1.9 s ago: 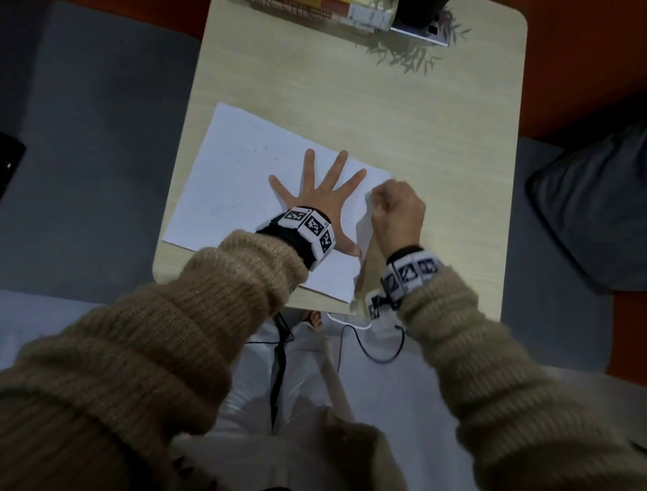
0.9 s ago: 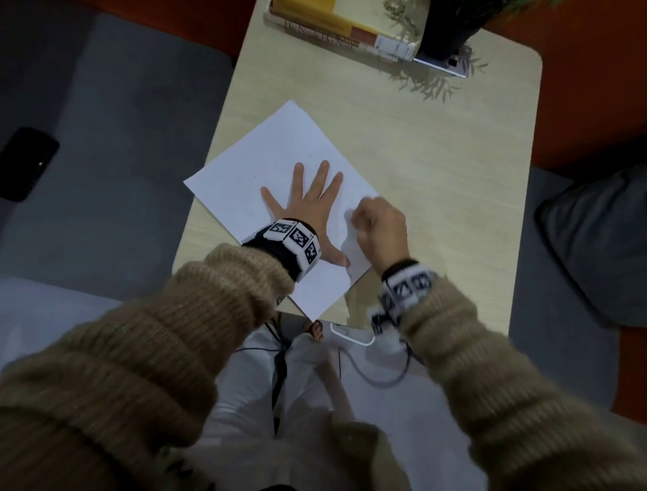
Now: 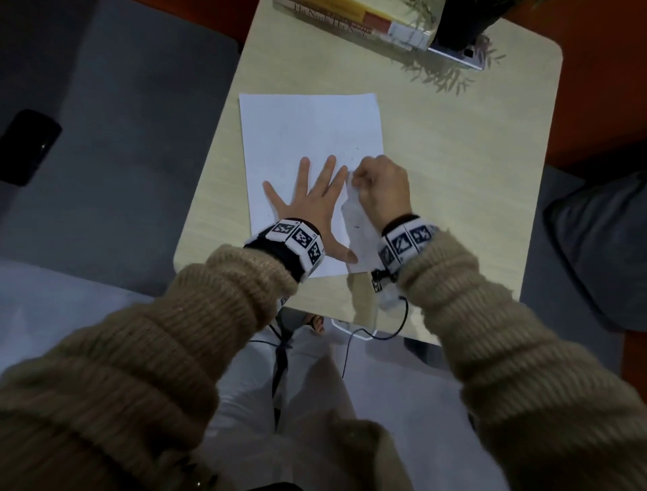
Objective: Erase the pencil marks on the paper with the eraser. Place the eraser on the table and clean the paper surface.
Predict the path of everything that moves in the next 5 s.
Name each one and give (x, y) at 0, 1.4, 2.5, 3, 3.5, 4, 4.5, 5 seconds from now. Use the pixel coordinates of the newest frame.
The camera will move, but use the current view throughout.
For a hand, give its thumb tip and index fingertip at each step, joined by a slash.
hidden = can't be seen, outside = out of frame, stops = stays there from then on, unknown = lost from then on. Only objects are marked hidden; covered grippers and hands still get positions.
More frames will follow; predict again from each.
white sheet of paper: (313, 182) (323, 180) (329, 184) (331, 185) (344, 185) (351, 195) (351, 197) (311, 211)
left hand: (356, 262)/(344, 169) (352, 268)/(343, 174) (356, 272)/(356, 179) (356, 273)/(358, 184) (343, 281)/(369, 187) (345, 268)/(341, 173) (347, 268)/(340, 175) (293, 234)/(271, 194)
right hand: (361, 179)/(362, 187) (352, 248)/(357, 258) (366, 235)/(363, 243) (359, 255)/(362, 260) (356, 254)/(354, 254) (357, 225)/(361, 233) (366, 231)/(366, 234) (434, 190)/(452, 173)

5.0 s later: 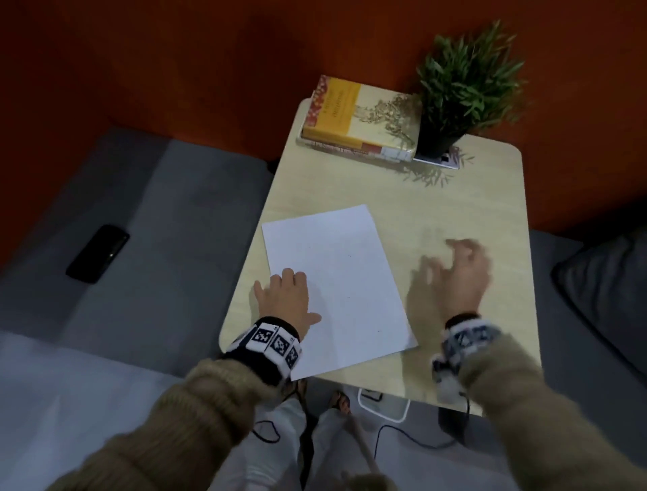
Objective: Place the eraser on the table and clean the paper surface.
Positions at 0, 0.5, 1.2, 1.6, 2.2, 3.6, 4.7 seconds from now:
white sheet of paper: (334, 288) (310, 296) (349, 302) (348, 309) (346, 313) (344, 314) (328, 317)
left hand: (320, 308)/(300, 276) (254, 255)/(237, 240) (272, 300)/(283, 308) (274, 312)/(287, 317) (269, 285)/(264, 304) (273, 285)/(266, 306) (272, 284)/(259, 304)
right hand: (434, 263)/(446, 249) (317, 349)/(324, 293) (273, 321)/(287, 289) (291, 313)/(306, 288) (272, 276)/(285, 253) (283, 246)/(305, 228) (400, 284)/(428, 277)

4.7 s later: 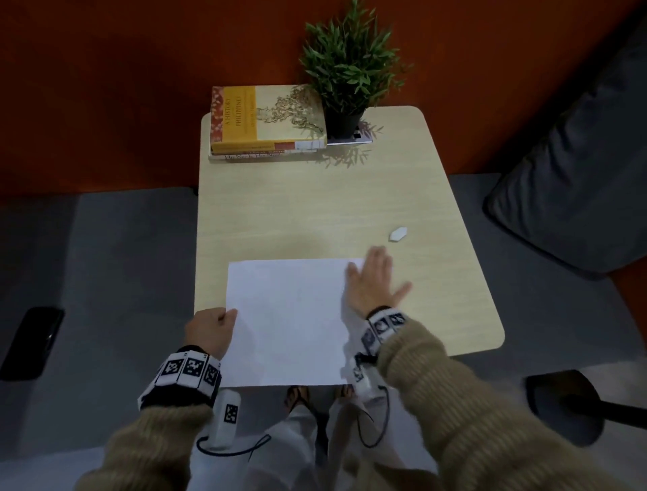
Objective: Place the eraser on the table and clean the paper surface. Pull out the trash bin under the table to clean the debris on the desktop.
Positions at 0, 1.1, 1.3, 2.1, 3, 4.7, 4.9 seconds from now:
white sheet of paper: (295, 319) (306, 311) (304, 310) (304, 311) (285, 216) (277, 210) (277, 210)
small white trash bin: hidden (376, 398) (376, 398) (376, 398) (376, 398) (419, 389) (418, 398)
left hand: (230, 308)/(221, 332) (230, 306)/(226, 332) (231, 307)/(226, 333) (229, 311)/(227, 336) (214, 200)/(205, 225) (379, 370)/(366, 366) (369, 381)/(368, 399)
right hand: (351, 265)/(375, 249) (278, 365)/(288, 325) (352, 335)/(365, 305) (333, 350)/(344, 316) (356, 217)/(372, 203) (428, 392)/(432, 406) (454, 393)/(483, 408)

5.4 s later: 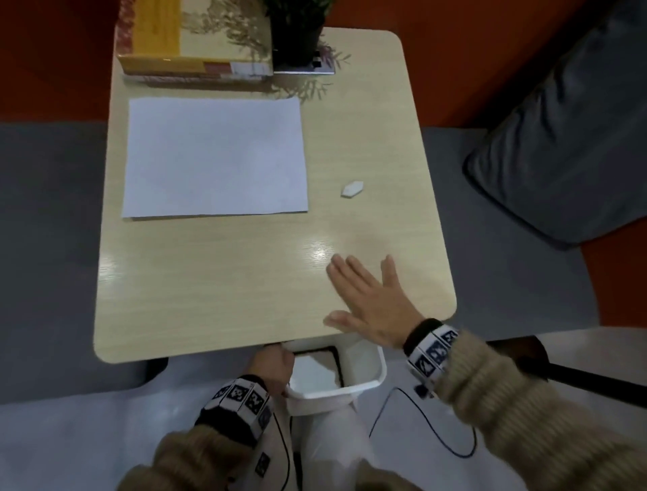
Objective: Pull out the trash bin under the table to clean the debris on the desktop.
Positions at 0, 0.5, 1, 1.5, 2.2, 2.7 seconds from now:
small white trash bin: (332, 374) (327, 372) (321, 377) (320, 373) (311, 373) (330, 379)
left hand: (287, 346)/(287, 365) (283, 349)/(277, 357) (284, 348)/(278, 348) (275, 352)/(269, 363) (271, 356)/(264, 363) (296, 357)/(290, 339)
right hand: (331, 311)/(335, 262) (324, 307)/(324, 259) (319, 376)/(310, 322) (319, 340)/(312, 291) (323, 370)/(305, 322) (370, 377)/(375, 339)

